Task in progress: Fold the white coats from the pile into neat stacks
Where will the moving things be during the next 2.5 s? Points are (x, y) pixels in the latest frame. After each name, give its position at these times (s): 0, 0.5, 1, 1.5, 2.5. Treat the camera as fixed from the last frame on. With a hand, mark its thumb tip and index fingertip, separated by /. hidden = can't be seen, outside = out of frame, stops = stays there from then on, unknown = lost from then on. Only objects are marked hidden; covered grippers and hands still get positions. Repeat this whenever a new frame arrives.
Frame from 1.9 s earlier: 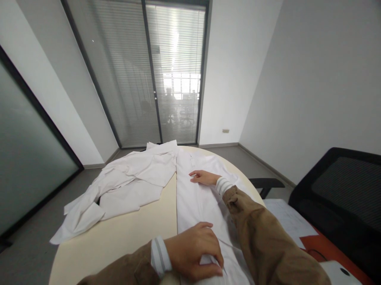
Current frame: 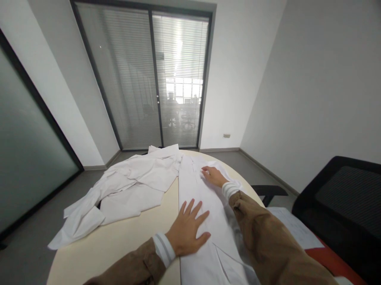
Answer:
white coat: (210, 207) (195, 196) stops
right hand: (203, 172)/(201, 169) (181, 156)/(185, 156) (183, 160)/(180, 158) (190, 163)/(187, 158) (183, 157)/(185, 158)

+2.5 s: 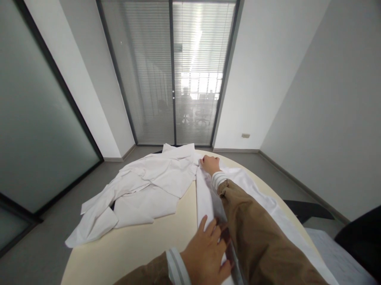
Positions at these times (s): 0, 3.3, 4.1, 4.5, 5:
white coat: (211, 206) (230, 224) (227, 229) (226, 237) (225, 241)
left hand: (234, 268)/(230, 240) (211, 251)/(225, 225) (212, 236)/(221, 222) (210, 234)/(215, 220) (211, 239)/(214, 219)
right hand: (201, 160)/(203, 161) (229, 195)/(230, 179) (226, 203)/(226, 194) (237, 234)/(245, 229) (236, 239)/(221, 219)

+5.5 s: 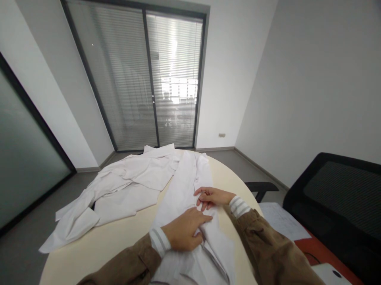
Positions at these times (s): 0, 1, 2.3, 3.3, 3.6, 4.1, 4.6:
white coat: (190, 206) (193, 213) (193, 212) (193, 212) (194, 213) (193, 210) (192, 214)
left hand: (200, 238)/(213, 223) outside/(218, 273) (193, 254)/(193, 248) (179, 268)/(186, 261) (181, 282)/(184, 267) (193, 241)/(186, 247) outside/(202, 239)
right hand: (199, 198)/(195, 197) (201, 195)/(199, 193) (196, 195)/(191, 194) (199, 190)/(193, 187) (197, 191)/(193, 192) (196, 193)/(191, 191) (192, 202)/(188, 186)

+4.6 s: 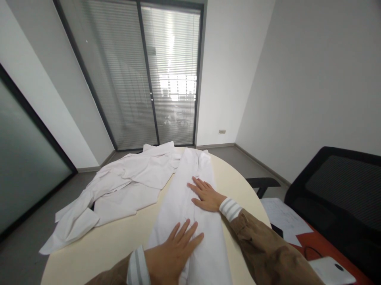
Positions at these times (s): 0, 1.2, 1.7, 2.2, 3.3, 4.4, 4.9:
white coat: (193, 212) (196, 198) (197, 197) hidden hidden (193, 202) (193, 205)
left hand: outside/(204, 237) (198, 247)/(209, 219) unknown
right hand: (193, 200)/(188, 184) (214, 163)/(213, 161) (217, 159)/(215, 158) unknown

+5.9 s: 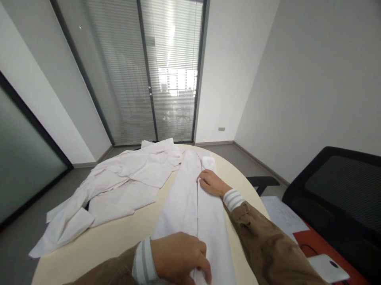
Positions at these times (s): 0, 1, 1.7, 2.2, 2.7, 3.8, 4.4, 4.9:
white coat: (195, 207) (196, 210) (199, 210) (201, 211) (200, 212) (200, 212) (199, 211) (200, 202)
left hand: outside/(208, 284) outside/(183, 280) (203, 276)/(210, 264) outside outside outside outside (199, 257)/(212, 226)
right hand: (200, 181)/(197, 183) (196, 181)/(192, 174) (200, 183)/(196, 176) (201, 182)/(197, 176) unknown

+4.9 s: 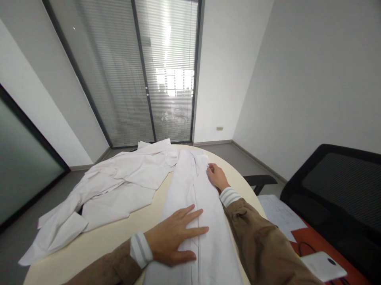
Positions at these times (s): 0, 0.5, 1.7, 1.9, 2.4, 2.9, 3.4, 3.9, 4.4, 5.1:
white coat: (196, 203) (194, 199) (194, 195) (193, 195) (190, 195) (192, 190) (191, 212) (189, 233) (188, 232) (193, 204)
left hand: (194, 260)/(207, 228) (191, 256)/(202, 236) (191, 252)/(206, 230) (192, 253)/(206, 231) (191, 254)/(206, 231) (197, 235)/(207, 215) (176, 215)/(181, 209) (169, 191)/(174, 196) (177, 212)/(175, 203) (179, 197)/(177, 180)
right hand: (208, 168)/(208, 164) (214, 163)/(212, 161) (202, 157)/(202, 156) (199, 156)/(202, 154) (187, 161)/(195, 159) (189, 149)/(191, 148) (190, 164)/(191, 158) (189, 222)/(187, 212) (204, 260)/(191, 232) (212, 202)/(205, 196)

